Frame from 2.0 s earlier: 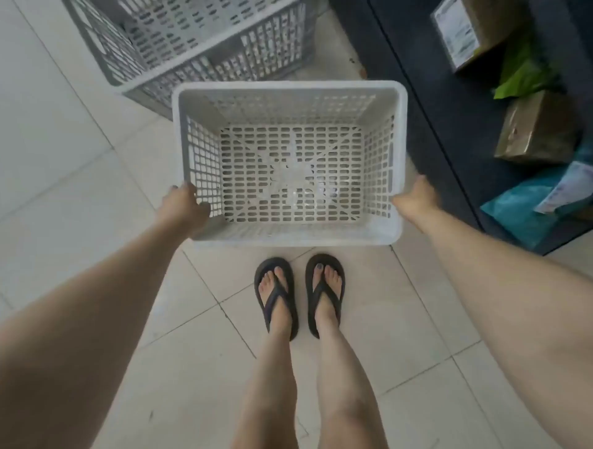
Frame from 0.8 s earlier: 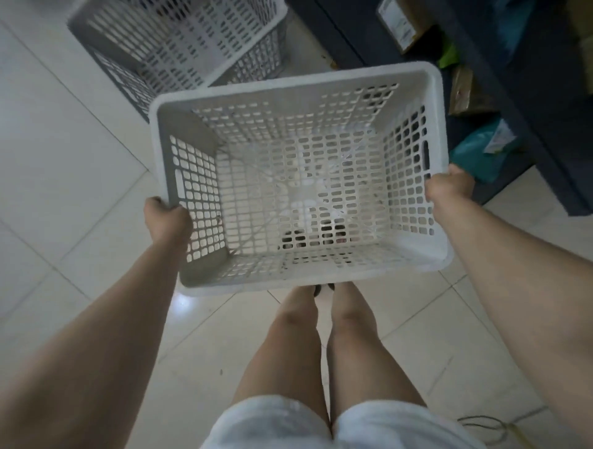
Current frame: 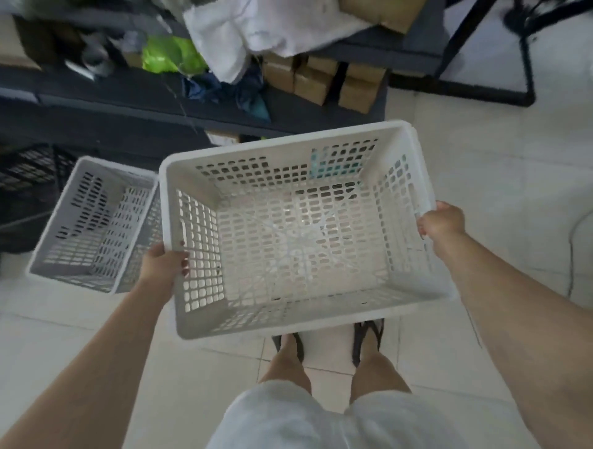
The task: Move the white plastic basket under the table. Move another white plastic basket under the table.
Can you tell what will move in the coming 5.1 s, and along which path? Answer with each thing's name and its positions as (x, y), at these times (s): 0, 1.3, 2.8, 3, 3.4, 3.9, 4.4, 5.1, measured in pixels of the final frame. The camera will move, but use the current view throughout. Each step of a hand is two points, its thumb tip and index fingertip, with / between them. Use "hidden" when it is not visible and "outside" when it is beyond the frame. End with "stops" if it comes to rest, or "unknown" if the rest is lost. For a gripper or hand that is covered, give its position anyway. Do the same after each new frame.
white plastic basket: (301, 233) outside (474, 108) (472, 108) (485, 100) (485, 100) (485, 100) hidden
left hand: (184, 259)/(186, 248) (529, 128)/(531, 122) (417, 105)/(415, 105) (426, 100)/(419, 98) (486, 76)/(474, 75) outside (492, 140)/(476, 131) (182, 395)/(170, 355)
right hand: (423, 223)/(415, 209) outside (524, 125)/(525, 119) (522, 117)/(526, 116) (548, 92)/(543, 89) (582, 3)/(565, 5) (488, 121)/(478, 120) (235, 235)/(220, 236)

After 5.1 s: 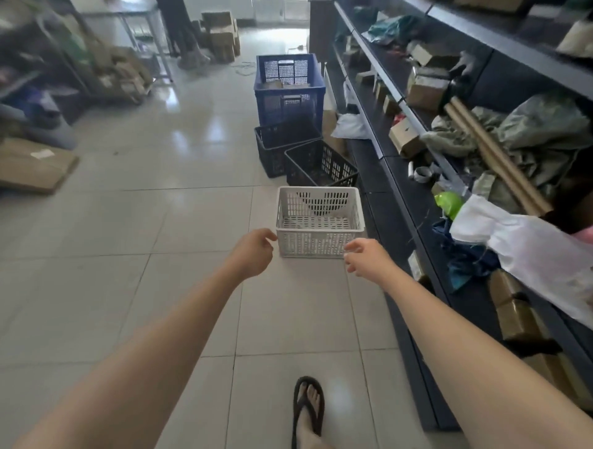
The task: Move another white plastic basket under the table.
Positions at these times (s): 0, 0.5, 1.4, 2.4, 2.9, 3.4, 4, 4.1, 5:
white plastic basket: (320, 222) (320, 222) (320, 222) (320, 215) (317, 186) (335, 192) (375, 382) (383, 445) outside
left hand: (259, 247)/(274, 240) (263, 168)/(271, 166) (286, 166)/(287, 169) (276, 201)/(274, 199) (264, 162)/(263, 161) (288, 139)/(290, 138) (366, 253)/(374, 254) (385, 292)/(395, 293) outside
right hand: (347, 256)/(343, 250) (351, 175)/(349, 175) (358, 172)/(357, 173) (365, 208)/(363, 204) (376, 184)/(375, 180) (384, 228)/(391, 230) outside outside unknown

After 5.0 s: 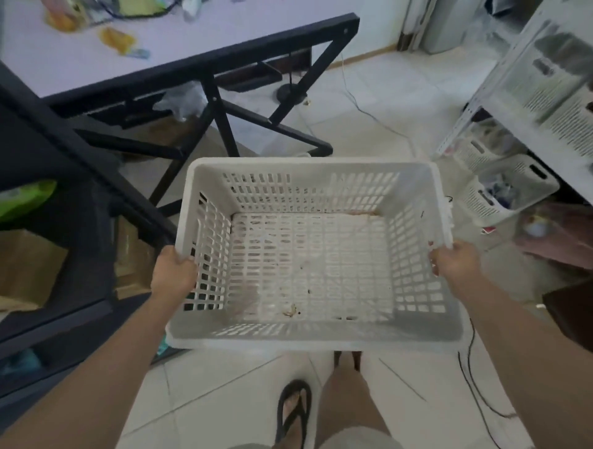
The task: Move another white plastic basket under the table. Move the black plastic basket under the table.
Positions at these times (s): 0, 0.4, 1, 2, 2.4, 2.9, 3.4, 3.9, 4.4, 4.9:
white plastic basket: (313, 256) (293, 184) (265, 153) (270, 158) stops
left hand: (188, 259)/(182, 255) (195, 204)/(192, 203) (195, 175)/(192, 170) (211, 176)/(197, 178) (204, 172)/(199, 177) (189, 305)/(192, 304) outside outside unknown
right hand: (434, 256)/(427, 246) (386, 160)/(378, 154) (334, 133)/(330, 131) (326, 136)/(334, 129) (307, 133)/(310, 137) (265, 192)/(264, 191) outside outside outside outside

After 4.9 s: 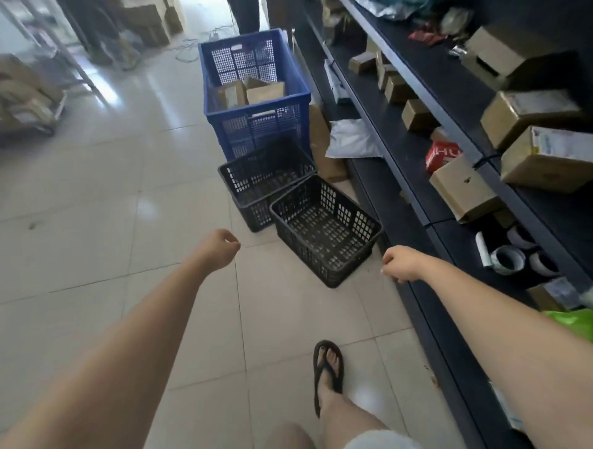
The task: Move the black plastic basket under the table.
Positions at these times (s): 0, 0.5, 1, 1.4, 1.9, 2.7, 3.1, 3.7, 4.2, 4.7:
black plastic basket: (325, 230) (325, 230) (325, 233) (326, 243) (322, 258) (361, 295) outside outside hidden hidden
left hand: (236, 243)/(238, 244) (273, 167)/(274, 172) (281, 192)/(280, 193) (290, 196)/(287, 193) (290, 198)/(291, 198) (352, 185)/(353, 179) (408, 391)/(409, 386) outside unknown
right hand: (385, 269)/(386, 270) (361, 208)/(364, 211) (350, 234)/(357, 239) (360, 246)/(367, 249) (374, 263)/(375, 262) (358, 394)/(368, 394) outside unknown

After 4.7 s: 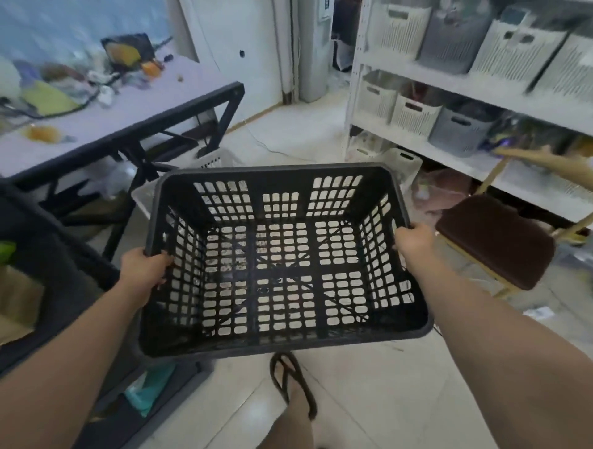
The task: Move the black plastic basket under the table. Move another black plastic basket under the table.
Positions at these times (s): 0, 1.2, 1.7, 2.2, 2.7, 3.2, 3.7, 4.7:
black plastic basket: (283, 264) (188, 140) (182, 142) (182, 142) (183, 142) (191, 140) (191, 140) hidden
left hand: (169, 255)/(163, 257) (110, 167)/(111, 169) (114, 172)/(113, 167) (110, 163)/(112, 167) (117, 168)/(109, 177) (128, 172)/(111, 180) (144, 259)/(141, 260) unknown
right hand: (399, 235)/(394, 230) (238, 106)/(236, 106) (229, 113)/(224, 110) (225, 112)/(224, 111) (232, 115)/(241, 118) (227, 116)/(228, 116) (206, 159)/(209, 163) outside

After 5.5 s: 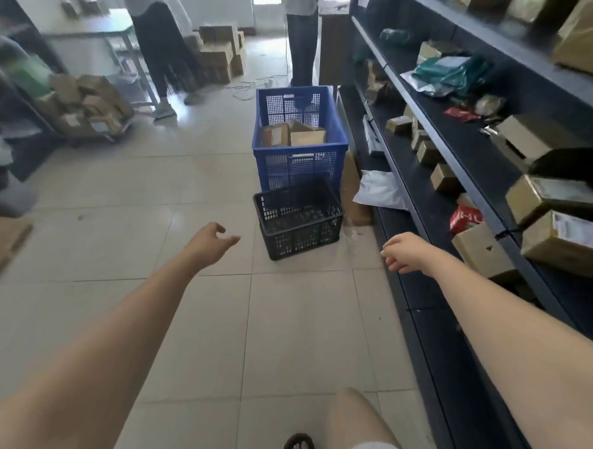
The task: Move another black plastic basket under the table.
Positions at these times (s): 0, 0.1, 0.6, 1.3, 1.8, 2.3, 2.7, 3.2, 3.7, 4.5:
black plastic basket: (298, 219) (298, 219) (298, 219) (298, 219) (296, 219) (308, 189) (319, 166) (361, 198) outside hidden
left hand: (240, 234)/(224, 230) (251, 213)/(237, 212) (267, 181)/(258, 185) (270, 194)/(265, 198) (262, 218)/(263, 216) (266, 177)/(263, 179) (276, 138)/(275, 138) (329, 140)/(330, 136) (411, 315)/(407, 314) unknown
right hand: (385, 253)/(382, 254) (381, 227)/(378, 230) (360, 170)/(360, 174) (336, 181)/(337, 184) (332, 197)/(330, 196) (356, 171)/(352, 168) (381, 156)/(377, 153) (402, 238)/(406, 228) outside unknown

